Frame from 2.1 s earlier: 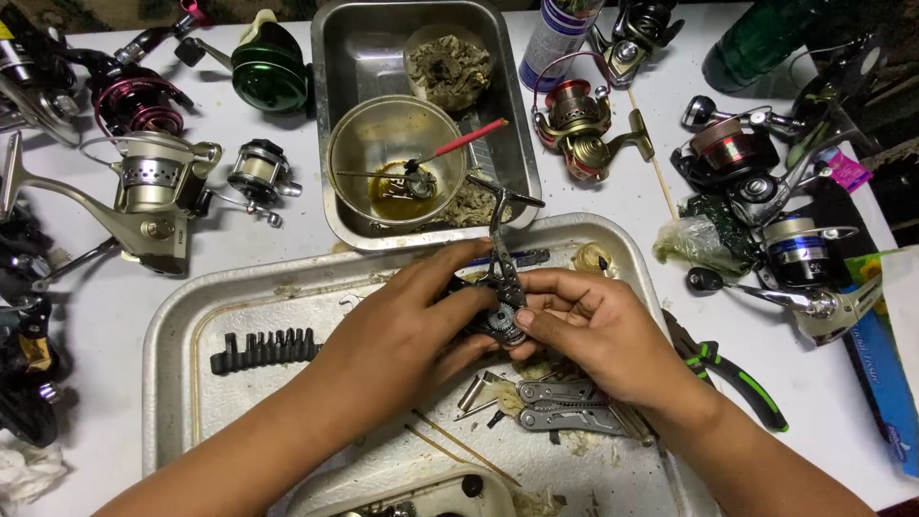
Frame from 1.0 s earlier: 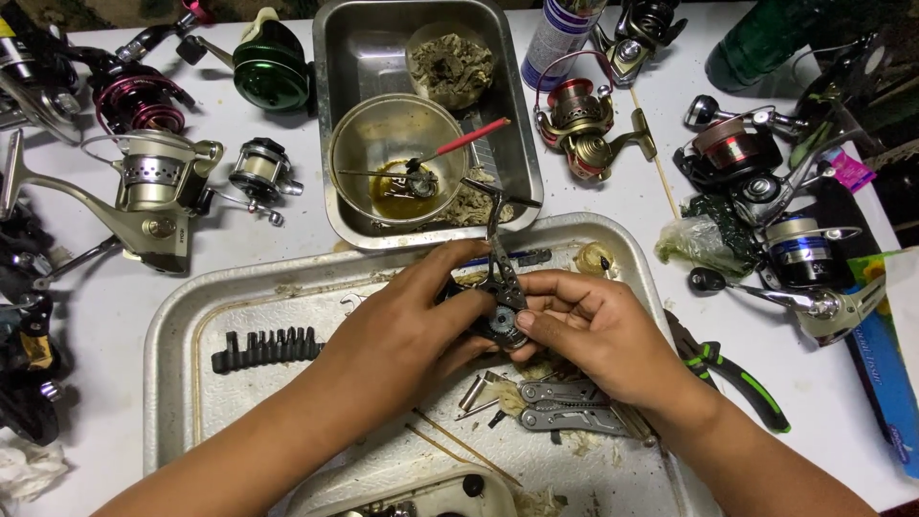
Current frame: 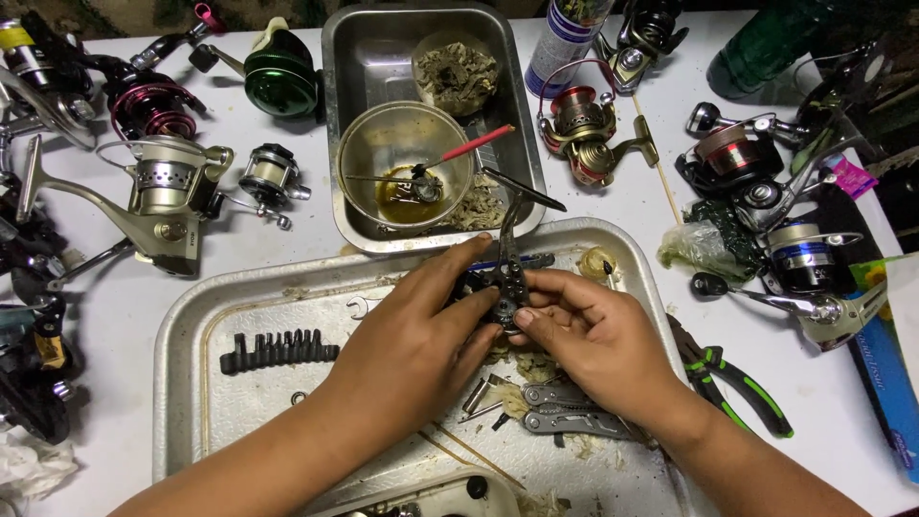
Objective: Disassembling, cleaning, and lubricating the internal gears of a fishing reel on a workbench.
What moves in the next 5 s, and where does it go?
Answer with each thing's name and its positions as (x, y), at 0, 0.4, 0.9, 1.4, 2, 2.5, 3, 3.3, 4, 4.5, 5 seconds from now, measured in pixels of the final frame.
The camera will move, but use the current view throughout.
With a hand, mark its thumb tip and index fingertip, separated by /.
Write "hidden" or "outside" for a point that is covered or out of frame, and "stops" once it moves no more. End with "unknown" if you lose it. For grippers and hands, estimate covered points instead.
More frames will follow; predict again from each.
black fishing reel body: (507, 287) (507, 288) (510, 284) (504, 289) (516, 281) (512, 281) (507, 281) (499, 286) (490, 277) (498, 272) (498, 272)
small gray gear: (505, 310) (503, 311) (505, 306) hidden hidden hidden hidden (490, 274) (517, 314) (536, 342) (532, 336)
left hand: (500, 332)/(495, 289) (505, 335)/(496, 287) (506, 326)/(499, 285) (493, 310)/(481, 299) (501, 321)/(493, 310) (506, 316)/(494, 299) (503, 331)/(495, 305) (469, 294)/(474, 269) (453, 293)/(460, 273) (373, 207)/(379, 181) (372, 201)/(363, 156)
right hand: (523, 323)/(519, 279) (519, 331)/(518, 279) (523, 328)/(522, 275) (518, 334)/(514, 284) (525, 320)/(522, 277) (527, 321)/(524, 273) (525, 322)/(516, 273) (524, 313)/(513, 268) (527, 294)/(513, 262) (551, 299)/(540, 280) (544, 348)/(542, 331)

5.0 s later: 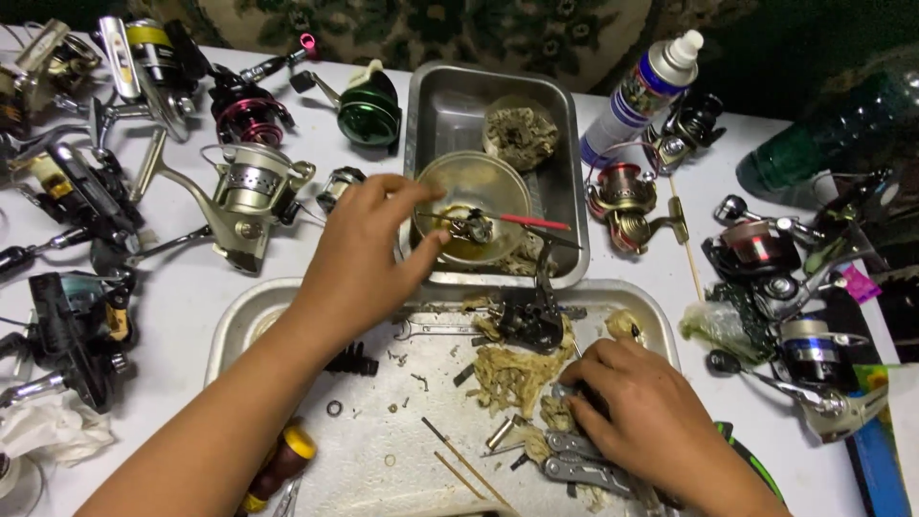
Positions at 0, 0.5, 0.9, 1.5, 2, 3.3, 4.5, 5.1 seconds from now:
small gray gear: (566, 385) (564, 378) (562, 373) (557, 322) (529, 334) (521, 322) (522, 326) (527, 333)
red-handled brush: hidden hidden hidden hidden hidden (666, 410) (692, 329) (750, 356)
left hand: (446, 238)/(443, 197) (456, 267)/(442, 192) (452, 259)/(441, 192) (519, 342)/(550, 302) (522, 353)/(540, 312) (510, 338)/(527, 310) (513, 339)/(527, 318) (517, 343)/(533, 323)
right hand: (569, 398)/(568, 381) (568, 398)/(558, 376) (581, 381)/(573, 365) (561, 334)/(554, 314) (557, 339)/(544, 305) (656, 391)/(658, 379) (663, 332)/(668, 324) (700, 359)/(712, 343)

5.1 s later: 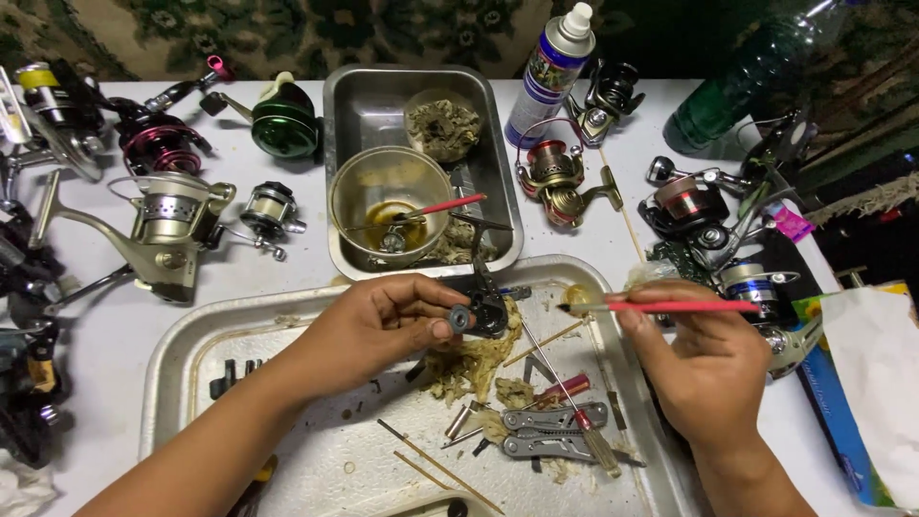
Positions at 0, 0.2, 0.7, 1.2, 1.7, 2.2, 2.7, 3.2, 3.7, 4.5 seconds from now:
small gray gear: (459, 319) (465, 325) (472, 338) (473, 338) (472, 338) (473, 336) (470, 330) (468, 336) stops
red-handled brush: (661, 306) (618, 330) (575, 339) (581, 355) (596, 340) (578, 358) (577, 379) (582, 386) (592, 369) (573, 370)
left hand: (448, 330)/(467, 308) (454, 338)/(470, 313) (463, 351)/(479, 325) (464, 354)/(479, 327) (464, 355)/(474, 324) (464, 356)/(479, 324) (458, 346)/(473, 316) (456, 355)/(472, 321) stops
right hand: (625, 317)/(634, 300) (575, 342)/(586, 321) (537, 349)/(543, 336) (532, 359)/(536, 347) (564, 346)/(574, 329) (531, 355)/(540, 346) (531, 371)/(537, 368) (533, 382)/(542, 373) (547, 360)/(552, 353) (527, 368)/(536, 354)

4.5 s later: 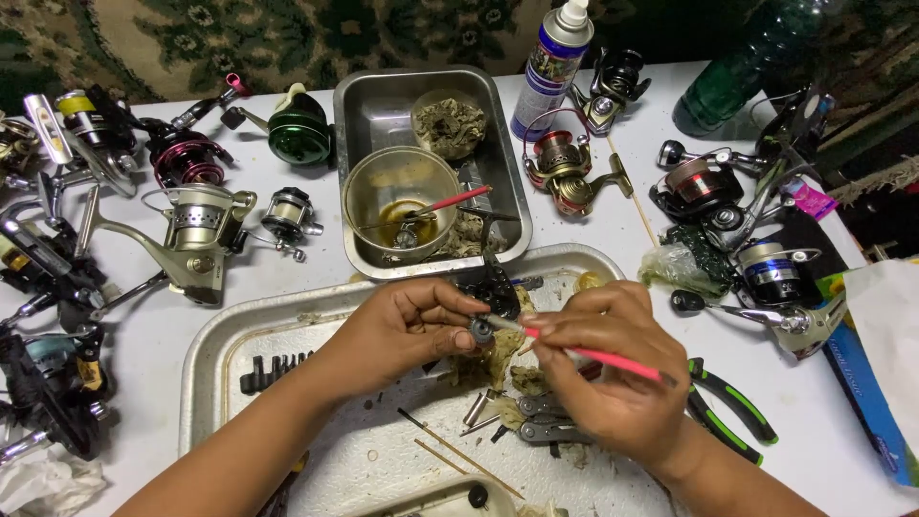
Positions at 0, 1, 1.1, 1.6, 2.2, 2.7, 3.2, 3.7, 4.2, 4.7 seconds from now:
small gray gear: (481, 327) (479, 326) (479, 324) (481, 325) (485, 331) (478, 315) (475, 309) (471, 303) (474, 299) (484, 303)
red-handled brush: (579, 349) (593, 345) (596, 347) (595, 333) (591, 326) (560, 385) (559, 398) (673, 321) (608, 351) hidden
left hand: (470, 346)/(484, 314) (469, 341)/(480, 309) (468, 339)/(479, 308) (471, 340)/(483, 311) (476, 343)/(489, 317) (471, 334)/(474, 307) (466, 326)/(466, 302) (467, 323)/(469, 293) (469, 322)/(473, 292) (472, 332)/(483, 284)
right hand: (534, 349)/(542, 335) (550, 339)/(555, 326) (550, 344)/(556, 331) (553, 333)/(566, 328) (547, 334)/(558, 325) (534, 383)/(531, 374) (529, 391)/(527, 383) (645, 312)/(634, 307) (601, 348)/(594, 337) (496, 332)/(502, 317)

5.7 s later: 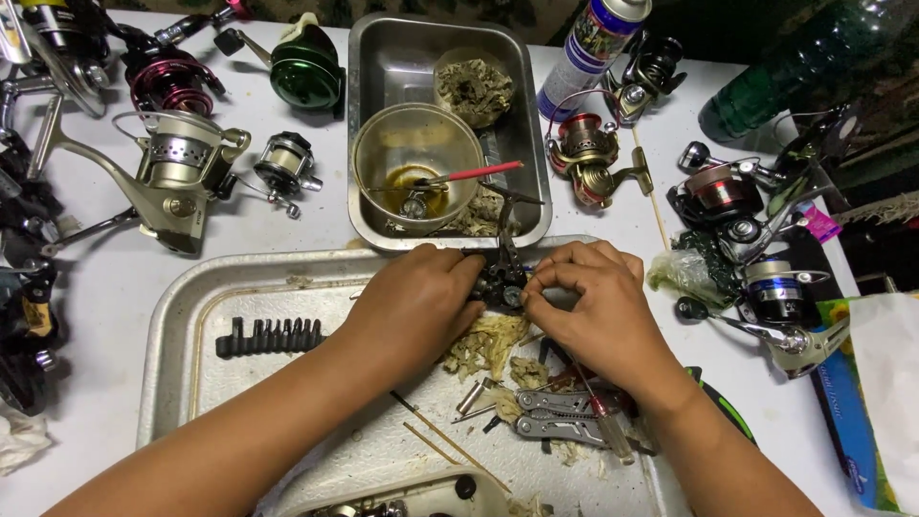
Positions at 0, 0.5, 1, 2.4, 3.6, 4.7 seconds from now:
black fishing reel body: (498, 279) (500, 281) (502, 280) (488, 298) (494, 283) (492, 287)
small gray gear: (513, 296) (512, 295) (515, 290) (501, 318) (499, 298) (499, 302)
left hand: (469, 311)/(475, 267) (477, 315)/(478, 270) (486, 310)/(484, 259) (493, 316)/(482, 290) (492, 327)/(488, 288) (490, 328)/(481, 292)
right hand: (527, 298)/(532, 302) (530, 291)/(525, 295) (532, 291)/(538, 268) (511, 311)/(525, 291) (519, 303)/(515, 260) (513, 304)/(510, 266)

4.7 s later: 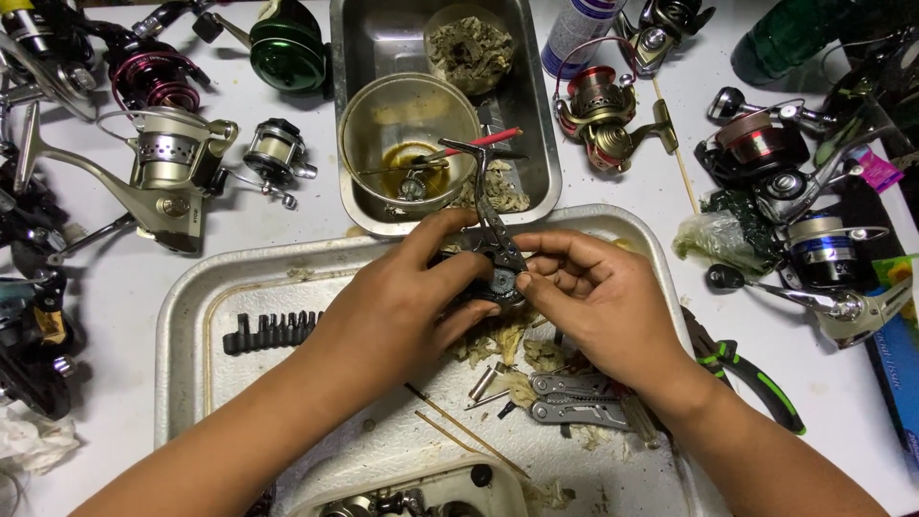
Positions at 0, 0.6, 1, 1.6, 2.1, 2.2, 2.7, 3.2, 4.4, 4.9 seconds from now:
black fishing reel body: (497, 267) (497, 266) (496, 266) (495, 268) (482, 263) (480, 264) (476, 266) (479, 273) stops
left hand: (493, 311)/(481, 275) (496, 312)/(487, 269) (495, 310)/(490, 265) (493, 310)/(482, 279) (488, 312)/(479, 231) (490, 313)/(480, 233) (485, 316)/(480, 238) (491, 327)/(483, 249) stops
right hand: (519, 284)/(514, 243) (521, 283)/(516, 242) (521, 282)/(514, 243) (519, 285)/(514, 246) (521, 290)/(505, 262) (517, 294)/(502, 265) (498, 310)/(489, 269) (500, 302)/(498, 275) (497, 316)/(492, 289) (501, 306)/(497, 276)

